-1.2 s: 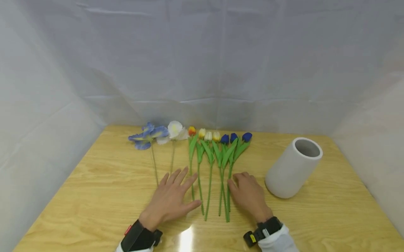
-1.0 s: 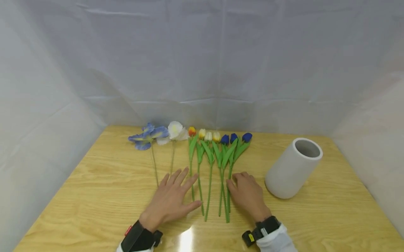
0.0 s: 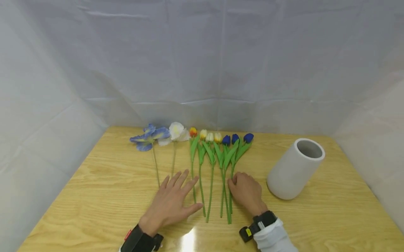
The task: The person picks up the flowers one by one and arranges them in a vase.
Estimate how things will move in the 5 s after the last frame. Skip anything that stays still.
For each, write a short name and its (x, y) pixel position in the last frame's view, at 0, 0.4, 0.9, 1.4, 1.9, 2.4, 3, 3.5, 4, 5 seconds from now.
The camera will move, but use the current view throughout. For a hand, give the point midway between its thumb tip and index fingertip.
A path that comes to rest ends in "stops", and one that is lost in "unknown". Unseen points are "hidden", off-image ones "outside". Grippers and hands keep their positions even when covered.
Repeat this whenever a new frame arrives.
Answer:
blue tulip: (233, 161) (233, 161) (235, 160) (238, 157) (240, 155) (243, 149) (253, 140) (275, 130) (320, 113) outside
right hand: (225, 181) (226, 180) (227, 176) (230, 174) (231, 172) (234, 168) (243, 163) (260, 154) (288, 144) (357, 125)

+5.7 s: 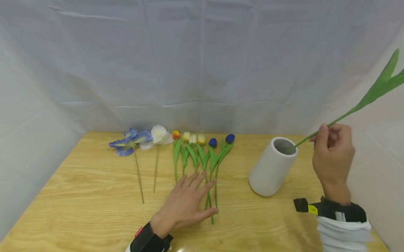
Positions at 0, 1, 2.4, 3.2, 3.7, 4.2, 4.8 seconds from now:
blue tulip: (359, 107) (328, 120) (319, 128) (316, 128) (316, 133) (305, 141) (305, 141)
left hand: (211, 192) (206, 193) (201, 195) (199, 195) unknown
right hand: (313, 128) (296, 141) (289, 150) (287, 148) (288, 150) (291, 152) (268, 160)

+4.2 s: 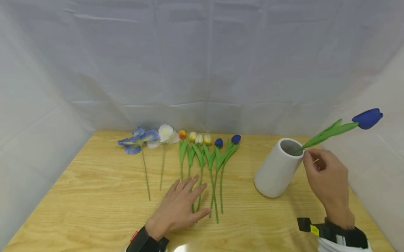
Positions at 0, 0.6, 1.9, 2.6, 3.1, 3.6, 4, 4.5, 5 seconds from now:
right hand: (298, 154) (274, 161) (226, 179) (221, 181) (221, 177) (221, 172) (221, 170) (218, 169) (217, 170)

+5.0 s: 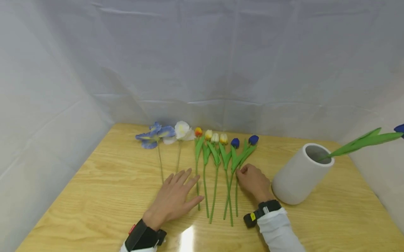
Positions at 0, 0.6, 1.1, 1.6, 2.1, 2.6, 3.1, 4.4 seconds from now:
blue tulip: (241, 162) (242, 161) (243, 161) (251, 156) (260, 142) (277, 128) (325, 115) outside
right hand: (233, 170) (233, 172) (236, 175) (242, 167) (249, 157) (265, 146) (299, 136) (390, 131)

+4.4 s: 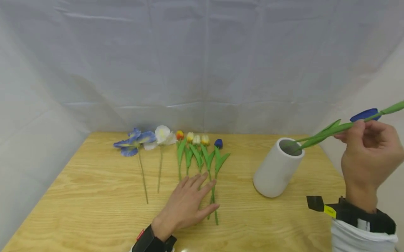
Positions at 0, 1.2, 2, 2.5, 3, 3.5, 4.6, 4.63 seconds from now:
blue tulip: (383, 113) (316, 121) (300, 128) (297, 132) (295, 136) stops
right hand: (345, 121) (291, 141) (285, 146) (285, 147) (286, 142) (261, 145) (223, 162) (223, 162)

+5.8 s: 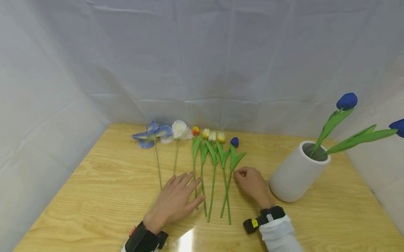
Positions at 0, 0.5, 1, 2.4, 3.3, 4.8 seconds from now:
blue tulip: (232, 168) (232, 168) (232, 168) (238, 165) (245, 154) (340, 118)
right hand: (228, 171) (226, 172) (224, 175) (230, 172) (236, 162) (311, 136)

